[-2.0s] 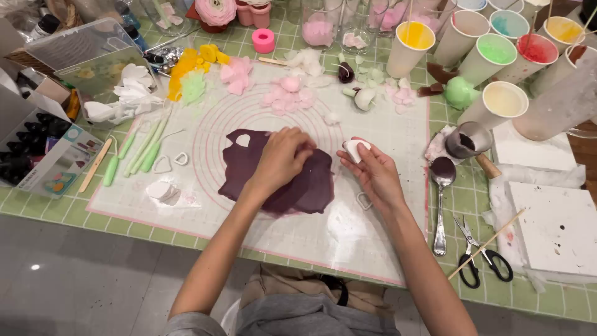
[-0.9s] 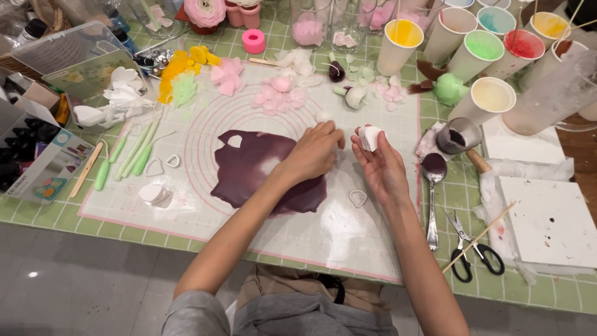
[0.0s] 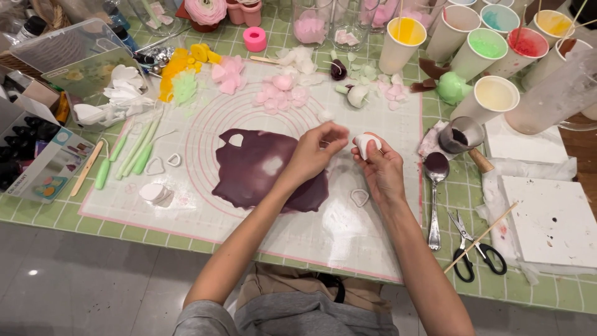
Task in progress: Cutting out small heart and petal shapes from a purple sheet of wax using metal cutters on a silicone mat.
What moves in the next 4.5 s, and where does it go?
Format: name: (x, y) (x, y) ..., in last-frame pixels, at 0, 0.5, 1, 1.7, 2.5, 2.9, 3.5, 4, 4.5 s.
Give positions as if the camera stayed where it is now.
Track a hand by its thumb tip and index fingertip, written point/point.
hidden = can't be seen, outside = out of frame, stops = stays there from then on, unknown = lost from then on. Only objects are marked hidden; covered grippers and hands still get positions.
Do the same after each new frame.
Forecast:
white petal mold, cavity half: (364, 147) (365, 147) (364, 147) (365, 146) (368, 145) (371, 142) (373, 132) (369, 133) (367, 135)
white petal mold, lid half: (368, 144) (370, 144) (368, 143) (369, 142) (372, 141) (376, 138) (373, 124) (368, 124) (367, 128)
left hand: (344, 142)/(345, 134) (315, 169)/(314, 168) (311, 166)/(318, 164) (317, 177)/(320, 156) (344, 168)/(333, 148) (346, 153)/(348, 142) (371, 139)/(373, 109) (370, 137)/(368, 125) (368, 136)/(365, 130)
right hand: (372, 140)/(363, 133) (373, 140)/(364, 134) (372, 140)/(362, 134) (374, 139)/(363, 132) (378, 137)/(366, 131) (383, 135)/(372, 127) (376, 136)/(374, 116) (375, 136)/(375, 125) (374, 139)/(372, 133)

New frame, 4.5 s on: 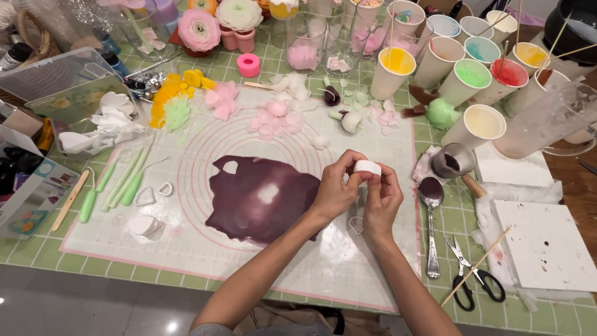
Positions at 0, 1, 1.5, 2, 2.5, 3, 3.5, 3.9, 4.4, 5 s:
white petal mold, cavity half: (368, 170) (369, 165) (380, 163) (381, 168) (370, 175) (366, 170) (366, 176) stops
white petal mold, lid half: (368, 165) (359, 164) (346, 172) (358, 194) stops
purple wax petal: hidden hidden (380, 161) (382, 166) (370, 174) (365, 171) (365, 175) (368, 177) (364, 176) (365, 183)
left hand: (369, 172)/(365, 165) (366, 172)/(363, 150) (356, 175)/(350, 163) (360, 166)/(363, 160) (358, 167)/(362, 161) (356, 164)/(359, 161) (357, 166)/(359, 161) (357, 166)/(358, 163) (359, 167)/(359, 163) (356, 182)/(365, 177)
right hand: (375, 173)/(371, 167) (369, 171)/(369, 155) (394, 166)/(382, 150) (401, 173)/(377, 157) (378, 177)/(365, 164) (379, 169)/(365, 160) (383, 167)/(365, 166) (383, 166)/(364, 170) (383, 168)/(365, 166) (383, 168)/(371, 168)

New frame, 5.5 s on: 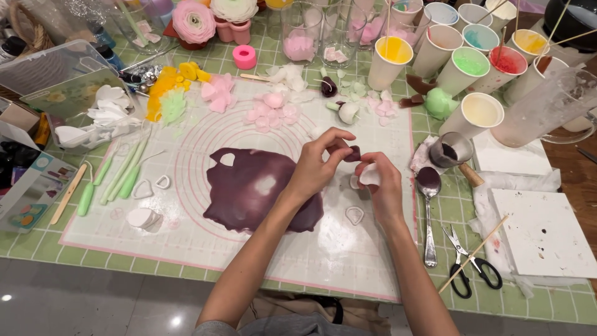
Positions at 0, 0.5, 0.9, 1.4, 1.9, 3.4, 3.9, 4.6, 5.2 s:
white petal mold, cavity half: (369, 175) (377, 171) (392, 165) (391, 166) (389, 167) (339, 181) (292, 189) (290, 188) (278, 189)
white petal-shaped cutter: (354, 216) (354, 216) (354, 216) (354, 216) (354, 216) (208, 180) (211, 173) (197, 170) (210, 178)
purple wax petal: (353, 154) (329, 134) (330, 150) stops
small white wax lump: (315, 133) hidden hidden hidden (322, 106) (317, 116) stops
left hand: (350, 150)/(351, 140) (327, 132)/(330, 128) (328, 143)/(333, 141) (317, 128)/(310, 122) (319, 110)/(321, 107) (219, 185)/(208, 173) (222, 177)/(212, 161) (201, 175)/(199, 162) (214, 185)/(210, 172)
right hand: (378, 157)/(362, 159) (372, 155)/(367, 148) (401, 149)/(393, 144) (400, 149)/(393, 145) (397, 151)/(389, 147) (322, 178)/(319, 174) (272, 190)/(276, 187) (269, 190)/(271, 188) (258, 190)/(261, 188)

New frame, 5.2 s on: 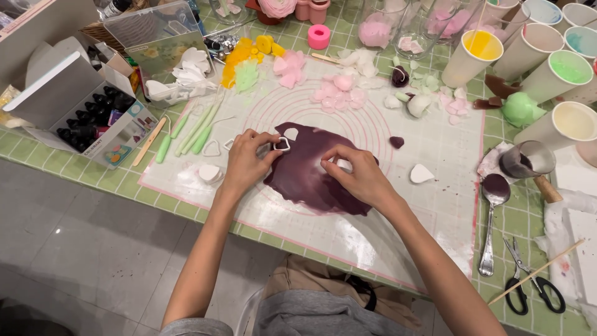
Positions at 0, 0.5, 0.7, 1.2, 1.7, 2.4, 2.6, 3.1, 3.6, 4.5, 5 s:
white petal mold, cavity half: (343, 165) (321, 156) hidden hidden hidden hidden hidden (328, 157) (394, 171) stops
right hand: (325, 163)/(326, 162) (301, 162)/(299, 147) (288, 155)/(285, 138) (286, 154)/(284, 138) (284, 152)/(281, 139) (284, 154)/(283, 143) (284, 154)/(283, 142) (304, 161)/(310, 145) (374, 159)/(369, 156) (379, 157)/(371, 157) (423, 144)/(384, 148)

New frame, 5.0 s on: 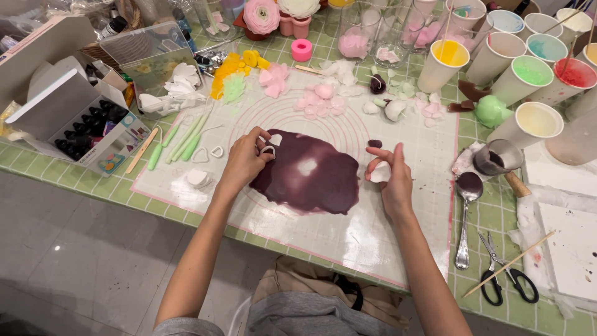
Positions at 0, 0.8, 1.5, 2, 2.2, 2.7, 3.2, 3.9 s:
white petal mold, cavity half: (381, 173) (414, 160) (415, 165) (414, 164) (416, 166) stops
white petal-shaped cutter: (268, 152) (393, 143) (390, 150) (387, 151) (386, 151) (384, 164) (379, 167) (379, 167)
purple wax petal: (268, 152) (395, 142) (390, 151) (390, 153) (390, 153) (413, 138) (399, 143) (398, 150)
left hand: (271, 158)/(267, 141) (394, 141)/(396, 129) (391, 152)/(396, 144) (388, 152)/(389, 146) (388, 150)/(390, 147) (379, 156)/(391, 150) (389, 140)/(396, 139) (395, 152)/(396, 152)
right hand: (402, 145)/(367, 151) (398, 149)/(398, 130) (393, 158)/(394, 143) (397, 156)/(391, 152) (397, 156)/(392, 155) (421, 145)/(413, 146) (408, 148)/(401, 149) (405, 151)/(399, 152)

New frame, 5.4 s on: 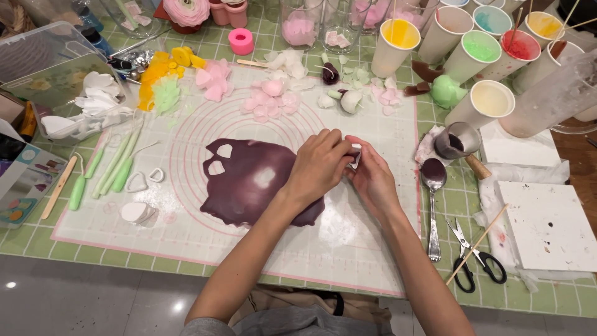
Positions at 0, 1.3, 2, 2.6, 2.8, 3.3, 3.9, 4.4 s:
white petal mold, cavity half: (354, 155) (391, 144) (363, 160) (360, 161) (355, 158) (363, 147) (355, 155) (354, 154)
white petal mold, lid half: hidden (361, 165) (357, 158) (354, 157) (358, 154) (363, 143) (355, 150) (355, 149)
purple wax petal: (354, 157) (391, 143) hidden hidden hidden hidden hidden hidden
left hand: (351, 160)/(347, 153) (358, 182)/(370, 154) (345, 168)/(372, 131) (340, 168)/(372, 134) (345, 162)/(366, 128) (364, 152)/(366, 132) (351, 150)/(356, 141) (351, 149)/(355, 141)
right hand: (366, 146)/(345, 138) (410, 139)/(390, 130) (381, 140)/(353, 145) (370, 144)/(352, 146) (366, 147)/(350, 142) (368, 147)/(358, 135) (359, 150)/(352, 142) (358, 149)/(351, 142)

